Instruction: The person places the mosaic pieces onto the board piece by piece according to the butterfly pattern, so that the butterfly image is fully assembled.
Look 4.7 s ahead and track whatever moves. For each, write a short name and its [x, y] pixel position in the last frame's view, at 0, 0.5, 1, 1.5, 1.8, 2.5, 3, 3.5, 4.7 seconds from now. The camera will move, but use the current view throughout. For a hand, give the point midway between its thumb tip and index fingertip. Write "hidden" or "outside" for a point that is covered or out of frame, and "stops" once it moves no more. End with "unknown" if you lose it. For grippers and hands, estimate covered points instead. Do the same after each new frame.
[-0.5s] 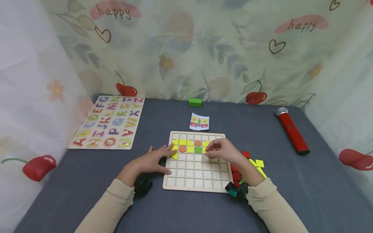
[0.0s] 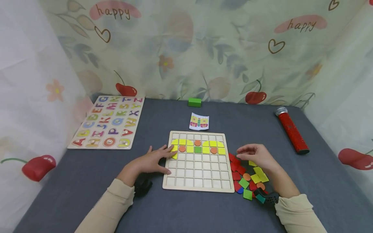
yellow square tile: [259, 163] [259, 163] [259, 163] [259, 156] [248, 149] [212, 146] [186, 153] [181, 156] [182, 156]
right hand: [235, 152] [258, 155] [257, 159] [256, 153] [247, 146] [211, 143] [187, 149] [182, 151] [228, 152]

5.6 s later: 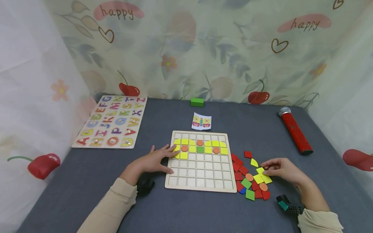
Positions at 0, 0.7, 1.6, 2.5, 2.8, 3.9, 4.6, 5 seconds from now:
yellow square tile: [261, 171] [263, 172] [236, 155] [193, 154] stops
right hand: [258, 167] [260, 171] [233, 152] [193, 150] [193, 151] [234, 159] [249, 183] [249, 192]

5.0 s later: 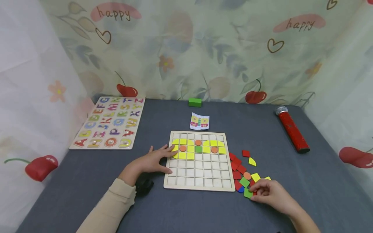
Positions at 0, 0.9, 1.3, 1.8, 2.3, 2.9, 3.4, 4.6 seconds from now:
green square tile: [248, 193] [247, 191] [237, 175] [221, 161] [209, 158] [201, 157] stops
right hand: [247, 191] [244, 187] [236, 170] [220, 157] [209, 154] [201, 152] [200, 155] [225, 149]

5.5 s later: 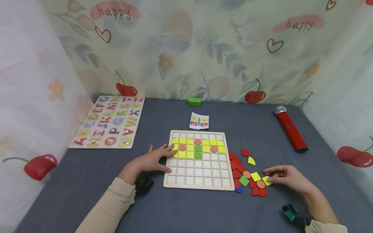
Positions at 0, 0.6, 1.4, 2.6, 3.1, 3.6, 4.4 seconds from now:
yellow square tile: [268, 181] [269, 181] [236, 161] [207, 156] stops
right hand: [262, 172] [264, 176] [234, 157] [207, 152] [214, 151] [234, 151] [253, 171]

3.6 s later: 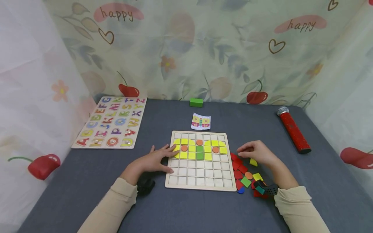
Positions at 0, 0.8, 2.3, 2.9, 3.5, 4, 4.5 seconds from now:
yellow square tile: [258, 177] [258, 177] [233, 159] [217, 157] stops
right hand: [236, 152] [255, 172] [231, 155] [215, 153] [228, 150] [247, 155] [250, 159]

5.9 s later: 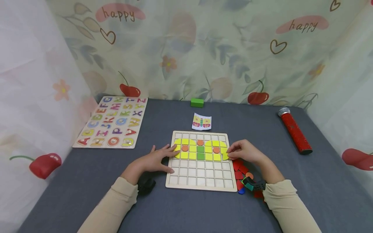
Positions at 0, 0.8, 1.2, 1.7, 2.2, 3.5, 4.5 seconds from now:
red mosaic tile: [239, 163] [239, 163] [239, 163] [239, 161] [232, 156] [236, 166] [236, 158]
right hand: [226, 153] [227, 152] [236, 156] [237, 159] [230, 153] [233, 164] [232, 159]

